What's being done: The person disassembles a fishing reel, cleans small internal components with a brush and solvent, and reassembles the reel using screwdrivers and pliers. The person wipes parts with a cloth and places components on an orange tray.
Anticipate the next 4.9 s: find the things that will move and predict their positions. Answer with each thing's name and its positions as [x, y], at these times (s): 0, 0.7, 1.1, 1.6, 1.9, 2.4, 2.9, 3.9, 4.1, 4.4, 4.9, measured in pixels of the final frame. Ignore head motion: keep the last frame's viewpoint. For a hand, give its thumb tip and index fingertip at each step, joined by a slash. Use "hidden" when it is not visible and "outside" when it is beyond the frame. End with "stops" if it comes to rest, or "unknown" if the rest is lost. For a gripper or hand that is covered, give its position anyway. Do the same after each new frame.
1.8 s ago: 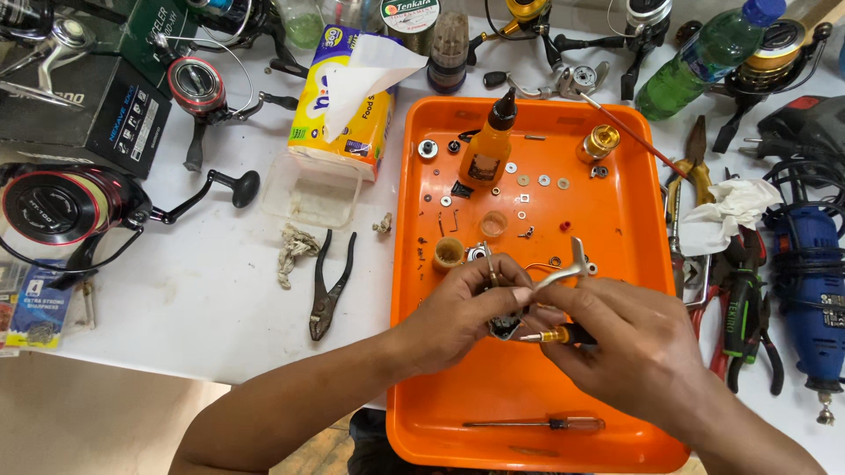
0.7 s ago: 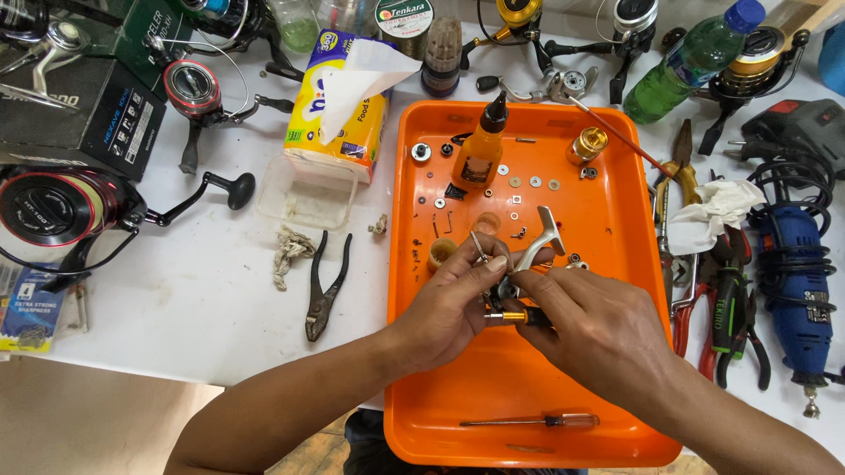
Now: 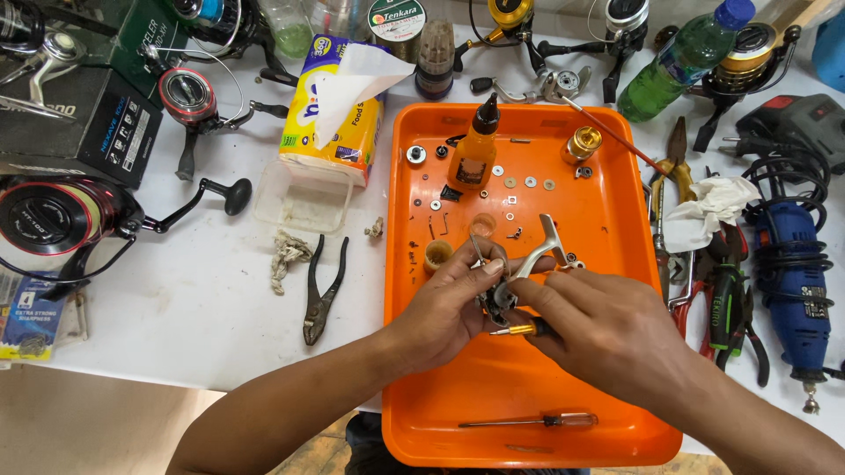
silver fishing reel body: [506, 292] [511, 296] [510, 298] [511, 298] [512, 299] [520, 296] [520, 302] [518, 303] [516, 302] [521, 294] [517, 291]
black screwdriver with gold collar: [541, 327] [571, 298] [566, 298] [564, 299] [564, 305] [565, 312] [586, 322] [590, 325] [601, 336] hidden hidden
left hand: [499, 262]/[491, 271] [505, 272]/[502, 271] [509, 273]/[503, 282] [509, 275]/[506, 283] [511, 279]/[506, 284] [520, 289]/[510, 300] [521, 291]/[515, 303] [518, 288]/[512, 300] [510, 284]/[524, 287] [508, 307]/[541, 262] [511, 312]/[544, 253]
right hand: [518, 311]/[515, 289] [551, 306]/[551, 278] [549, 306]/[553, 281] [544, 310]/[551, 278] [561, 313]/[550, 288] [562, 330]/[544, 294] [564, 336]/[533, 298] [565, 334]/[533, 298] [569, 346]/[537, 304] [565, 353]/[534, 321] [570, 353]/[531, 320]

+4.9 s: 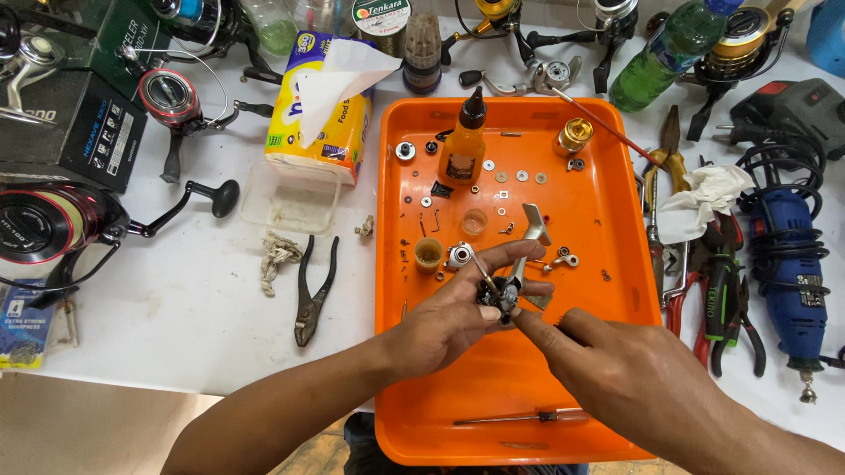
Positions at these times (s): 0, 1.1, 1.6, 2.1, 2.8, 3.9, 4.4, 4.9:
left hand: [499, 312]/[533, 251] [508, 314]/[534, 248] [506, 317]/[533, 245] [507, 316]/[534, 249] [502, 320]/[538, 266] [503, 322]/[536, 265] [520, 325]/[532, 260] [508, 321]/[531, 266]
right hand: [563, 350]/[522, 318] [539, 344]/[551, 331] [537, 346]/[521, 298] [538, 345]/[527, 304] [561, 340]/[527, 310] [534, 349]/[531, 308] stops

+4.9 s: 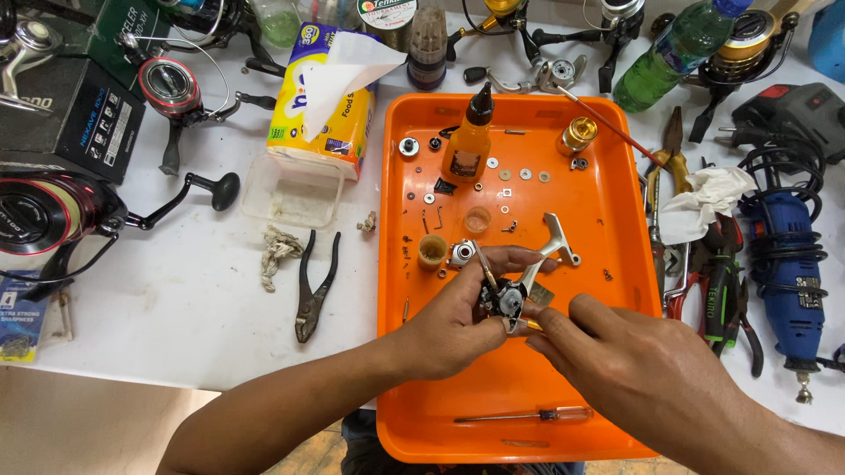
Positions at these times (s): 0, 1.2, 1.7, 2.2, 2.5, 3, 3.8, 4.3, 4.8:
left hand: [513, 318]/[538, 264] [523, 320]/[535, 264] [512, 316]/[534, 261] [516, 315]/[534, 259] [504, 318]/[531, 256] [508, 316]/[524, 240] [509, 319]/[506, 220] [504, 322]/[509, 219] [506, 317]/[501, 219]
right hand: [537, 349]/[534, 310] [584, 339]/[554, 327] [542, 351]/[541, 317] [575, 341]/[544, 314] [536, 358]/[537, 302] [532, 356]/[537, 302] [564, 340]/[548, 321] [543, 350]/[531, 298] [537, 346]/[528, 294]

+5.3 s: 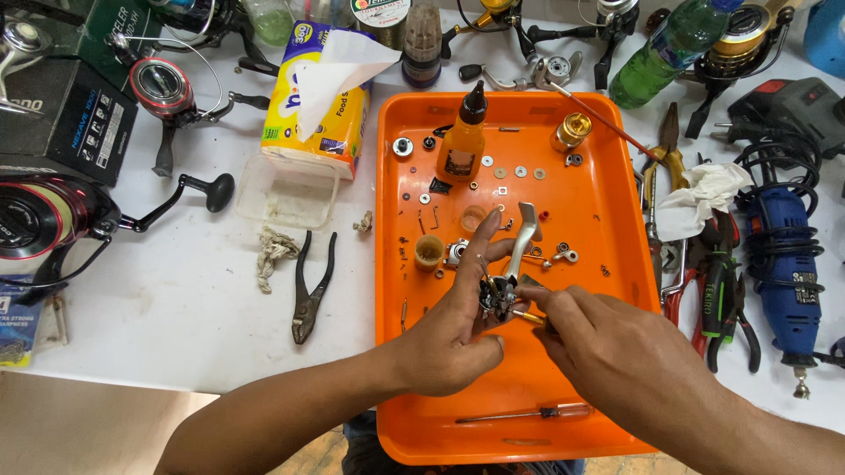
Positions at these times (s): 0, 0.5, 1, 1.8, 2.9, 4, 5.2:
silver fishing reel body: [502, 288] [501, 286] [500, 284] [499, 284] [500, 286] [502, 287] [485, 274]
left hand: [491, 337]/[499, 216] [493, 337]/[493, 214] [488, 338]/[494, 216] [491, 339]/[490, 214] [499, 342]/[490, 217] [516, 335]/[499, 217] [460, 275]/[500, 204]
right hand: [548, 333]/[530, 292] [549, 327]/[530, 289] [548, 328]/[565, 329] [548, 327]/[543, 306] [529, 331]/[528, 296] [538, 333]/[528, 287] [555, 340]/[557, 314]

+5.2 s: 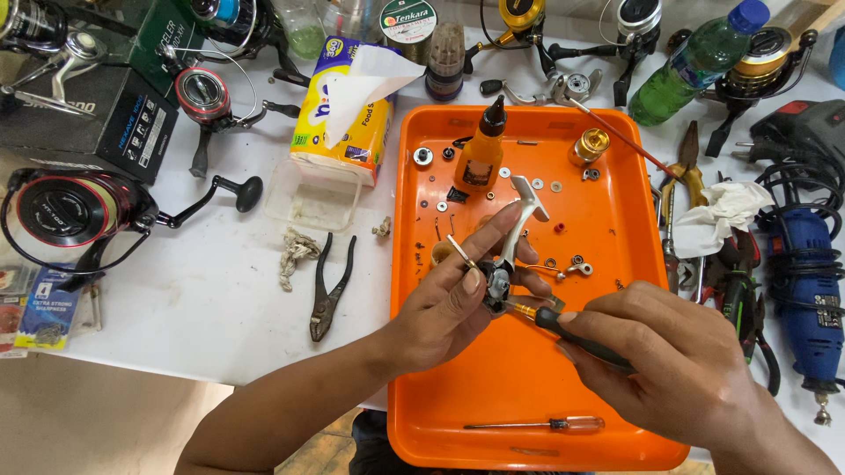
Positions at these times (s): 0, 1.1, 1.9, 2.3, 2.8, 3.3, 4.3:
black screwdriver with gold collar: [561, 327] [557, 310] [554, 310] [552, 308] [553, 310] [554, 310] [556, 304]
left hand: [475, 277]/[516, 211] [481, 274]/[509, 206] [479, 268]/[506, 204] [478, 267]/[506, 204] [479, 264]/[518, 225] [478, 258]/[513, 218] [478, 257]/[507, 216]
right hand: [566, 344]/[569, 319] [548, 351]/[589, 284] [572, 353]/[620, 334] [576, 331]/[612, 327] [566, 332]/[620, 338] [564, 334]/[618, 337] [578, 333]/[598, 287]

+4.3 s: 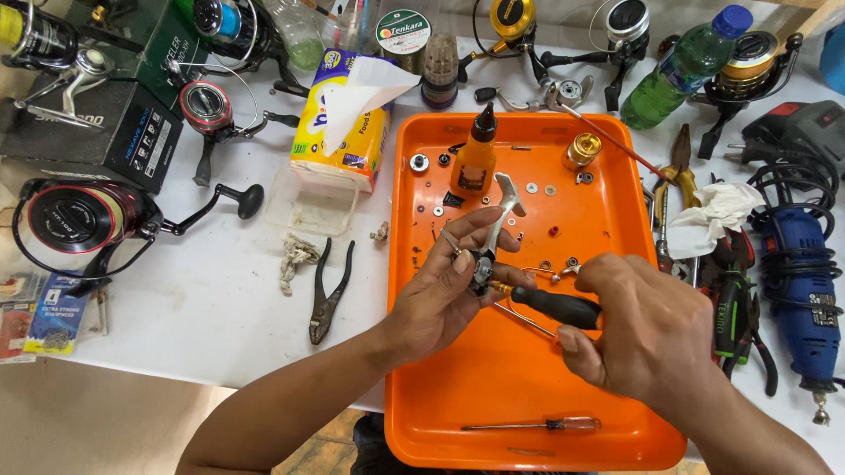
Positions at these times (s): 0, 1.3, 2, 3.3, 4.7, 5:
silver fishing reel body: [483, 264] [480, 260] [476, 254] [478, 256] [500, 292] [500, 297]
black screwdriver with gold collar: [545, 302] [537, 303] [527, 293] [528, 299] [591, 223] [580, 224]
left hand: [469, 257]/[497, 218] [465, 258]/[496, 215] [472, 261]/[497, 209] [474, 264]/[500, 212] [476, 246]/[526, 257] [484, 264]/[529, 257]
right hand: [565, 330]/[587, 286] [555, 316]/[582, 313] [527, 306]/[526, 281] [519, 312]/[522, 280] [587, 231]/[607, 230] [576, 242]/[599, 229]

